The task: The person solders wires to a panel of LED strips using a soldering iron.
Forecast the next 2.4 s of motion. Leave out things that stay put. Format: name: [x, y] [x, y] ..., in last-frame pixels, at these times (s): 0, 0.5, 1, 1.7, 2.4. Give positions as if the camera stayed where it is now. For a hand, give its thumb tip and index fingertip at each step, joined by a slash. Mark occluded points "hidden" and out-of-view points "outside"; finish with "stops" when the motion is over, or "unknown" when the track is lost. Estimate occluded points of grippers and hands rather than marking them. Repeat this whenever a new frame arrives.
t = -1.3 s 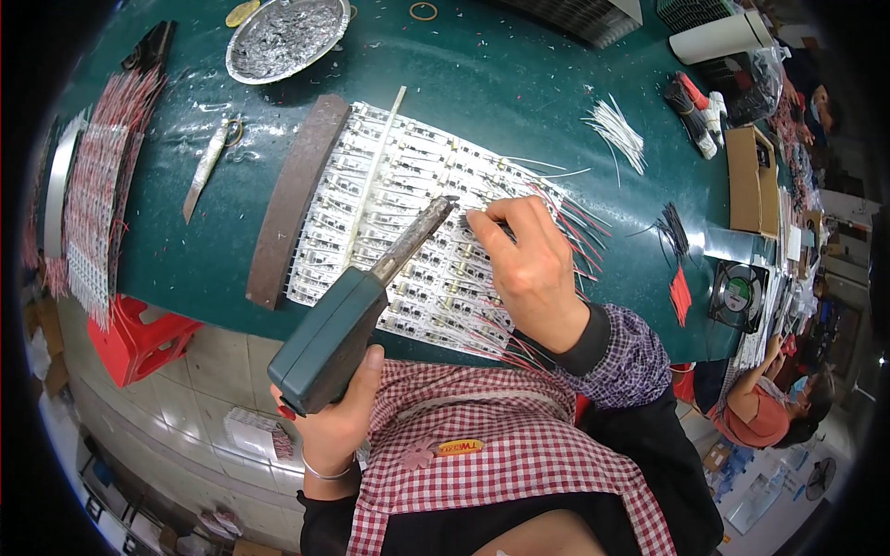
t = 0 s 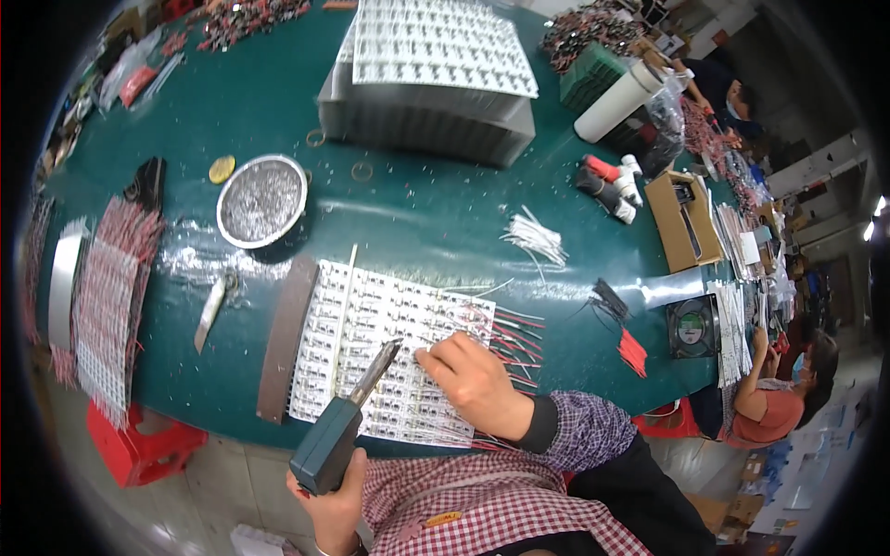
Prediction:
left hand: [365, 456]/[335, 442] [361, 454]/[335, 440] [373, 456]/[353, 446] [372, 458]/[353, 447] [366, 463]/[347, 453]

